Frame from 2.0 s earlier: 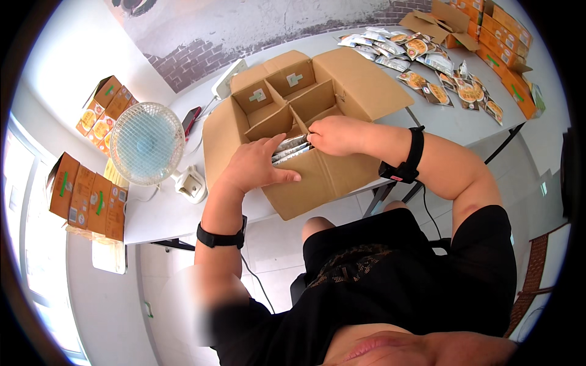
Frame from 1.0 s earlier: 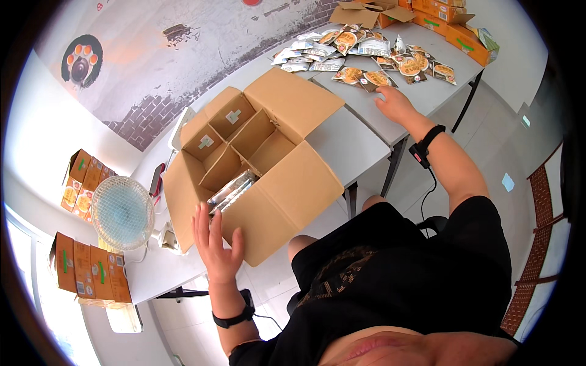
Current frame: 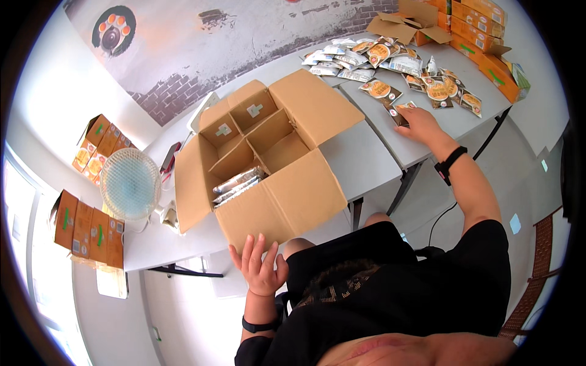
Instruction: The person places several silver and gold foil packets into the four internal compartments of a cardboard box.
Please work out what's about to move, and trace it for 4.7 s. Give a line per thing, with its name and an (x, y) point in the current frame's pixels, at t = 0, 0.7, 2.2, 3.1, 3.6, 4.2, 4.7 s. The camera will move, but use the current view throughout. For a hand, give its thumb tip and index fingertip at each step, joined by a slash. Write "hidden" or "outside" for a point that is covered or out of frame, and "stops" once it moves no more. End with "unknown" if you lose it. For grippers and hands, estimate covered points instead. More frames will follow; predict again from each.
silver and gold foil packet: (402, 113) (357, 169) (358, 163) (363, 163) (364, 161) (364, 163) (368, 178)
left hand: (275, 256)/(275, 244) (299, 258)/(305, 246) (369, 193)/(364, 159) (365, 204)/(360, 171) (369, 191)/(361, 153) (368, 192)/(360, 155) (363, 199)/(364, 170)
right hand: (398, 129)/(400, 112) (355, 196)/(348, 160) (372, 194)/(364, 152) (372, 199)/(372, 159) (372, 194)/(365, 147) (371, 193)/(366, 150) (377, 197)/(369, 166)

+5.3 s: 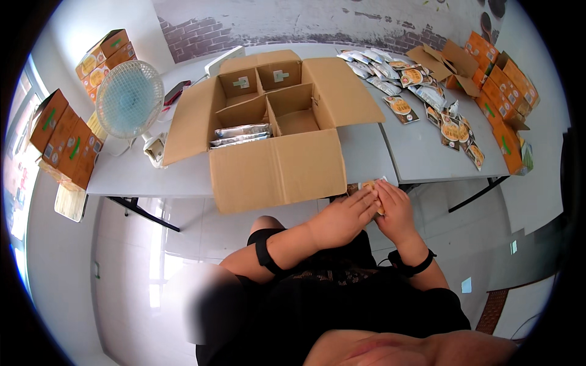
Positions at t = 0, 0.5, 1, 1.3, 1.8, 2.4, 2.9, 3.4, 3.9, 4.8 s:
silver and gold foil packet: (369, 194) (402, 187) (352, 133) (290, 96) (236, 108) (244, 123) stops
left hand: (362, 223)/(377, 203) (337, 246)/(354, 237) (279, 218)/(292, 207) (252, 214)/(262, 201) (224, 205)/(231, 194) (228, 204)/(234, 194) (230, 205)/(236, 194) (230, 206)/(235, 194) (228, 210)/(233, 197) (276, 219)/(285, 207)
right hand: (377, 205)/(377, 184) (399, 200)/(405, 177) (371, 149)/(361, 118) (313, 113)/(304, 86) (252, 112)/(250, 100) (253, 127)/(255, 121) (251, 126)/(253, 124) (256, 108)/(253, 107) (382, 81)/(376, 76) (444, 159)/(446, 158)

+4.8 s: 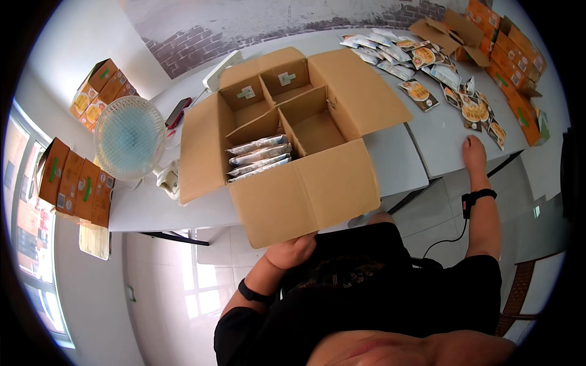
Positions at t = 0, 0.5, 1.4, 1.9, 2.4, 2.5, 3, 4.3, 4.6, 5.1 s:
silver and gold foil packet: (472, 113) (472, 113) (472, 113) (469, 112) (463, 119) (459, 122) (414, 144) (389, 171) (388, 183) (381, 179)
left hand: (308, 235)/(316, 223) (375, 203)/(382, 189) (371, 199)/(377, 179) (369, 200)/(374, 179) (372, 198)/(377, 178) (373, 198)/(378, 178) (372, 198)/(376, 176) (371, 205)/(370, 184) (384, 198)/(376, 164) unknown
right hand: (467, 140)/(468, 138) (463, 142)/(464, 140) (457, 139)/(464, 131) (458, 120)/(474, 111) (454, 132)/(466, 118) (452, 138)/(463, 121) (412, 166)/(412, 135) (390, 188)/(379, 158) (380, 200)/(369, 165) (376, 198)/(367, 159)

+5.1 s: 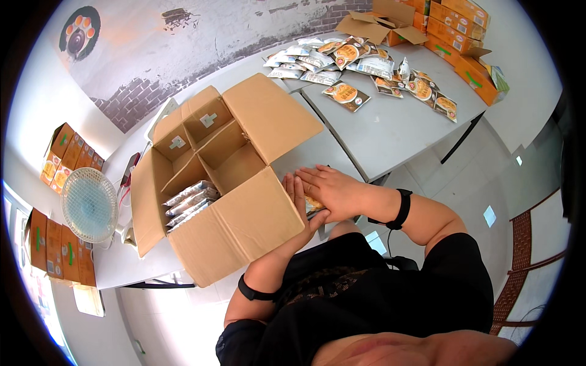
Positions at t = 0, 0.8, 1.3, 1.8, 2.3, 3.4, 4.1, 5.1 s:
silver and gold foil packet: (309, 199) (309, 195) (312, 193) (322, 195) (322, 194) (321, 196) (320, 188) (319, 188)
right hand: (318, 214)/(297, 180) (322, 220)/(313, 176) (326, 221)/(320, 174) (334, 214)/(321, 174) (334, 214)/(321, 175) (328, 213)/(314, 172) (335, 217)/(325, 175) (339, 221)/(331, 179)

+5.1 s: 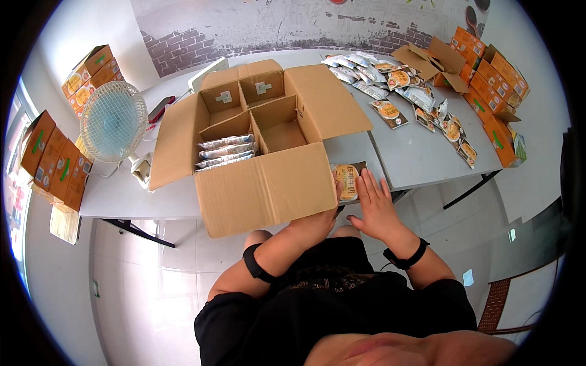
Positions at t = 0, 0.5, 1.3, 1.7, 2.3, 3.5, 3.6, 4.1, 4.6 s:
silver and gold foil packet: (346, 182) (346, 182) (347, 181) (346, 183) (340, 181) (341, 178) (342, 177) (350, 178) (354, 199)
left hand: (335, 218)/(337, 183) (333, 224)/(333, 187) (341, 207)/(342, 170) (338, 207)/(344, 172) (334, 216)/(348, 187) (327, 231)/(331, 198) (329, 229)/(333, 198) (354, 204)/(359, 165) (346, 210)/(361, 185)

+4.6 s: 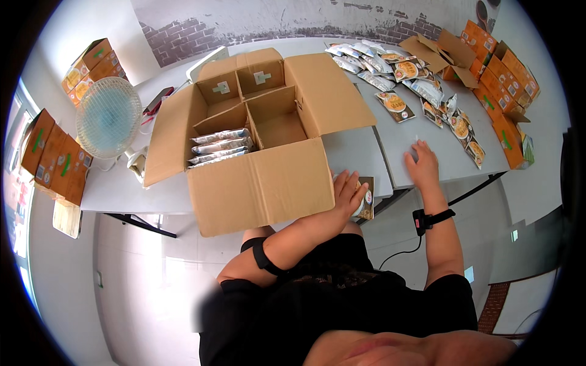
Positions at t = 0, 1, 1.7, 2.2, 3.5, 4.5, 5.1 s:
silver and gold foil packet: (355, 197) (336, 266) (222, 146) (225, 124) (222, 133) stops
left hand: (346, 208)/(362, 183) (316, 273)/(335, 251) (199, 159)/(214, 134) (213, 128)/(216, 119) (191, 144)/(197, 136) (235, 204)/(228, 185) (236, 203)/(231, 187)

